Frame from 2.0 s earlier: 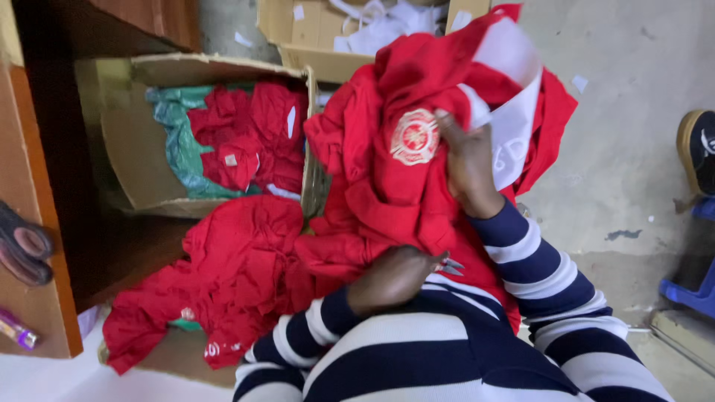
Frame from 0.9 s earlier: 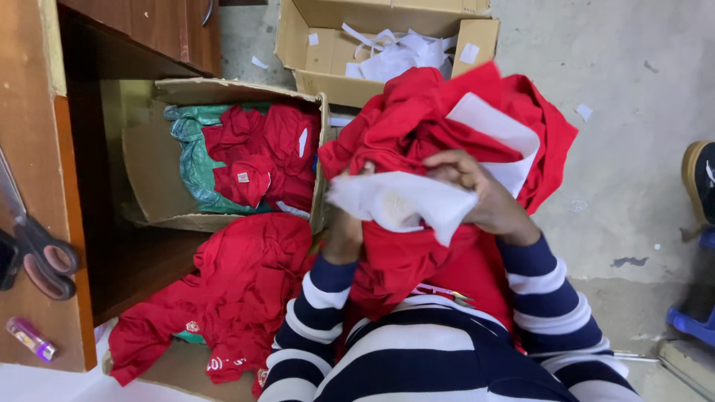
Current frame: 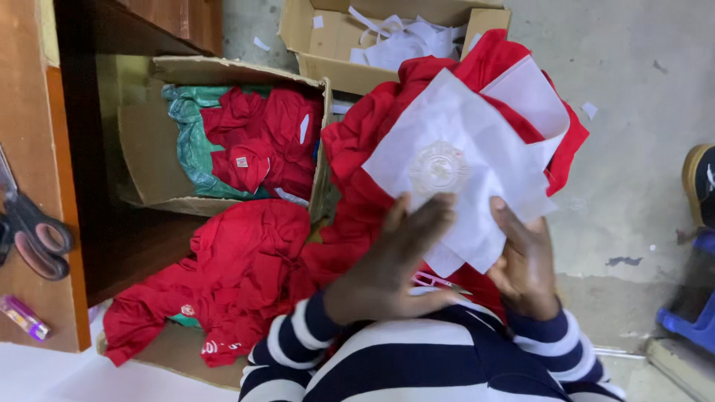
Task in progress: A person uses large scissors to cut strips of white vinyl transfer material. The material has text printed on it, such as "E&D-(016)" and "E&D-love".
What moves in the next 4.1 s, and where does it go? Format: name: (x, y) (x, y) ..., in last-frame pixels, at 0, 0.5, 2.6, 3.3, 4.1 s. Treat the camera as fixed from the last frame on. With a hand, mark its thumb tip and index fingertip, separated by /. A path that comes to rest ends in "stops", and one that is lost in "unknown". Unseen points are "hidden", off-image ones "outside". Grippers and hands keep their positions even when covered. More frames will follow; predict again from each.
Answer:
large black-handled scissors: (25, 218) (25, 218) (35, 231) (415, 266) (425, 229)
square white backing sheet: (456, 170) (456, 180) (456, 134) (507, 99) (487, 124)
left hand: (459, 300)/(453, 224) (407, 223)/(429, 203) (78, 275)/(74, 266) (419, 310)/(409, 291) (431, 265)/(415, 250)
right hand: (494, 206)/(489, 177) (483, 219)/(465, 210) (454, 202)/(466, 187) (532, 145)/(524, 117) (474, 201)/(484, 186)

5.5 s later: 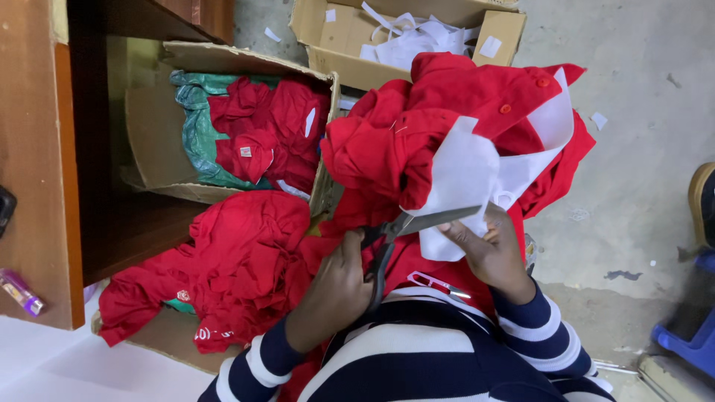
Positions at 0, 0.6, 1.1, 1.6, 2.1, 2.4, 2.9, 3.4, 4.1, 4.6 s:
large black-handled scissors: (397, 230) (395, 234) (379, 260) (406, 256) (406, 253) (405, 252) (395, 252) (384, 269) (387, 264) (354, 226)
square white backing sheet: (458, 190) (462, 198) (493, 207) (506, 201) (493, 206) (470, 216) (481, 225) (511, 242) (443, 257) (397, 253)
left hand: (371, 277)/(370, 254) (381, 281)/(371, 267) (332, 282)/(339, 266) (384, 300)/(381, 276) (377, 297)/(373, 279) (383, 297)/(377, 281) (343, 282)/(350, 270) (348, 304)/(355, 270) (353, 313)/(352, 280) (357, 279)/(341, 270)
right hand: (444, 227)/(435, 217) (440, 230)/(448, 221) (461, 233)/(484, 252) (480, 243)/(486, 249) (465, 249)/(461, 235) (437, 254)/(445, 265) (495, 246)/(495, 197) (497, 252)/(495, 213) (426, 272)/(429, 244) (406, 258)/(402, 255)

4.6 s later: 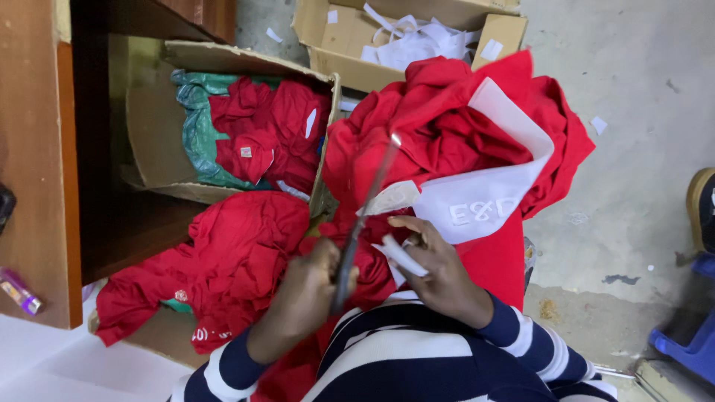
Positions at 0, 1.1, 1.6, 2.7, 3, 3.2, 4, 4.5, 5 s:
red polo shirt with white lettered backing: (452, 145) (461, 170) (441, 181) (461, 161) (448, 154) (450, 155) (454, 155) (459, 151) (461, 156)
large black-handled scissors: (357, 229) (319, 217) (323, 214) (376, 274) (346, 324) (360, 306) (394, 237) (394, 228) (396, 186)
square white backing sheet: (400, 257) (457, 163) (493, 110) (453, 277) (446, 270) (438, 277) hidden hidden hidden
long white offcut strip: hidden hidden hidden hidden hidden hidden (429, 198) (430, 191) (413, 208)
left hand: (358, 282)/(343, 272) (350, 275)/(345, 247) (357, 251)/(338, 214) (375, 324)/(361, 309) (335, 363)/(332, 358) (351, 350)/(343, 340) (402, 294)/(399, 287) (396, 281)/(388, 269) (403, 239)/(402, 241)
right hand: (408, 262)/(405, 259) (435, 148)/(433, 147) (460, 114)/(464, 108) (423, 255)/(422, 252) (426, 247)/(418, 238) (421, 254)/(416, 250) (402, 285)/(401, 288) (403, 285)/(401, 287) (402, 295)/(404, 294)

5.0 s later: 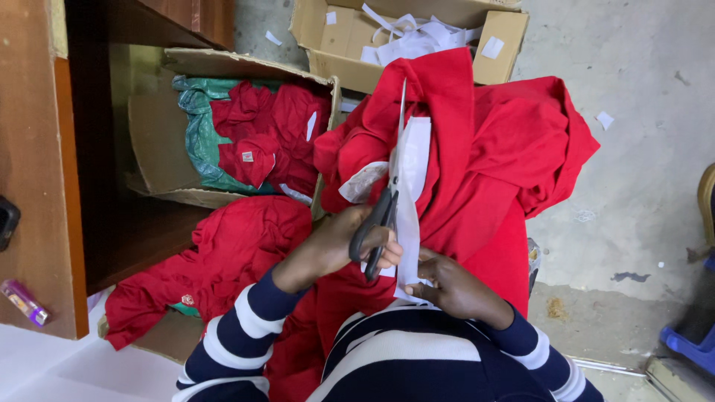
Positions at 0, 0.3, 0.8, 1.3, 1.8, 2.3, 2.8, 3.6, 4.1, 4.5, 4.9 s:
red polo shirt with white lettered backing: (458, 156) (464, 154) (442, 159) (451, 149) (462, 166) (448, 144) (449, 144) (459, 141) (453, 137) stops
large black-handled scissors: (392, 190) (367, 119) (388, 98) (350, 55) (280, 77) (366, 176) (393, 189) (391, 258) (405, 236) (362, 237) (382, 271)
square white backing sheet: hidden (455, 297) (474, 38) hidden hidden hidden hidden hidden hidden hidden hidden
long white offcut strip: (410, 212) (455, 208) (485, 7) outside outside stops
left hand: (400, 244)/(400, 245) (387, 181)/(385, 173) (405, 117)/(388, 97) (385, 101)/(367, 80) (359, 110)/(328, 94) (405, 226)/(388, 201) (402, 230)/(384, 204) (380, 301)/(378, 287) (375, 275)/(371, 259) (309, 265)/(319, 260) (337, 297)/(341, 280)
right hand: (402, 299)/(404, 298) (433, 279)/(431, 285) (444, 34)/(433, 31) outside/(479, 15) (389, 261)/(398, 249) (578, 102)/(570, 100) (393, 230)/(399, 211) (485, 200)/(479, 226) (470, 226)/(459, 221) (456, 211)/(450, 226) (488, 230)/(483, 246)

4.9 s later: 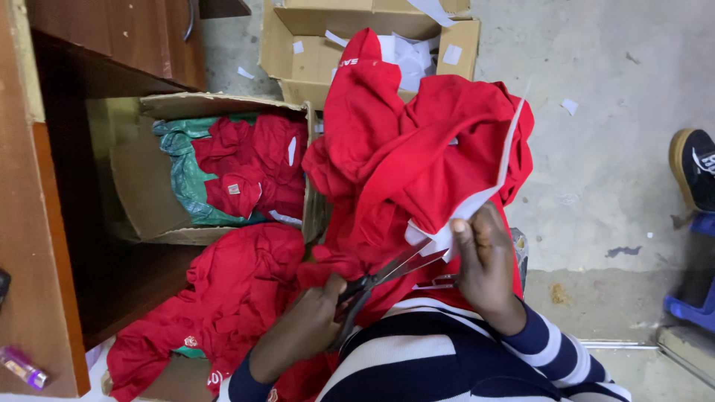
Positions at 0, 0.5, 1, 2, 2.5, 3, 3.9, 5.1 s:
large black-handled scissors: (374, 280) (389, 271) (402, 280) (426, 235) (430, 237) (432, 241) (439, 228) (380, 238)
long white offcut strip: hidden hidden (474, 208) (461, 209) (461, 211) (469, 202) (473, 223) (405, 247)
left hand: (334, 313)/(335, 295) (358, 313)/(361, 297) (385, 323)/(379, 312) (422, 283)/(405, 273) (424, 288)/(409, 273) (421, 283)/(417, 273) (410, 274)/(407, 249) (370, 286)/(358, 280)
right hand: (465, 226)/(463, 242) (449, 243)/(438, 238) (442, 259)/(437, 265) (450, 263)/(447, 252) (471, 214)/(476, 215) (468, 218)/(473, 216) (465, 236)/(483, 250) (414, 250)/(406, 229)

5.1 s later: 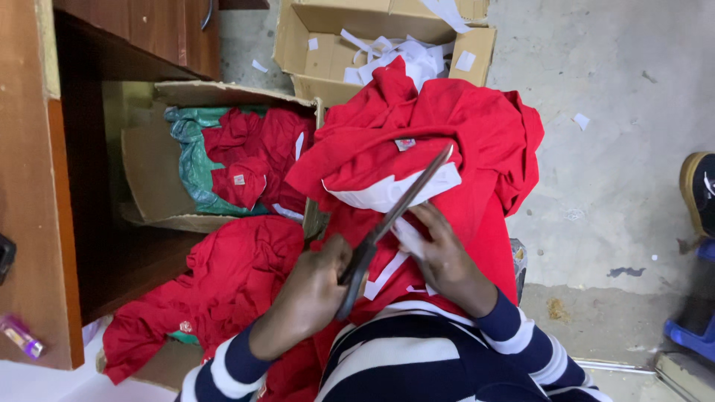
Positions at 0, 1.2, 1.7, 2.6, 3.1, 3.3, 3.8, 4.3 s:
red polo shirt with white lettered backing: (419, 151) (233, 131) (258, 150) stops
large black-handled scissors: (378, 234) (186, 124) (237, 122) (309, 110) (426, 327) (419, 313) (412, 326) (412, 326)
small pink thread snips: (422, 289) (422, 289) (422, 289) (422, 289) (422, 279) (424, 251) (433, 272) (398, 231)
long white offcut strip: (402, 246) (444, 137) (415, 31) hidden hidden hidden hidden hidden
left hand: (364, 281)/(353, 274) (203, 161)/(180, 158) (276, 166)/(259, 164) (331, 154)/(297, 145) (392, 341)/(397, 319) (382, 325)/(388, 296) (428, 306)/(414, 272) (382, 242)/(391, 226)
right hand: (411, 249)/(405, 228) (467, 87)/(463, 90) (436, 4)/(430, 25) (446, 228)/(445, 209) (431, 285)/(428, 270) (434, 261)/(427, 252) (450, 278)/(445, 286) (407, 237)/(407, 235)

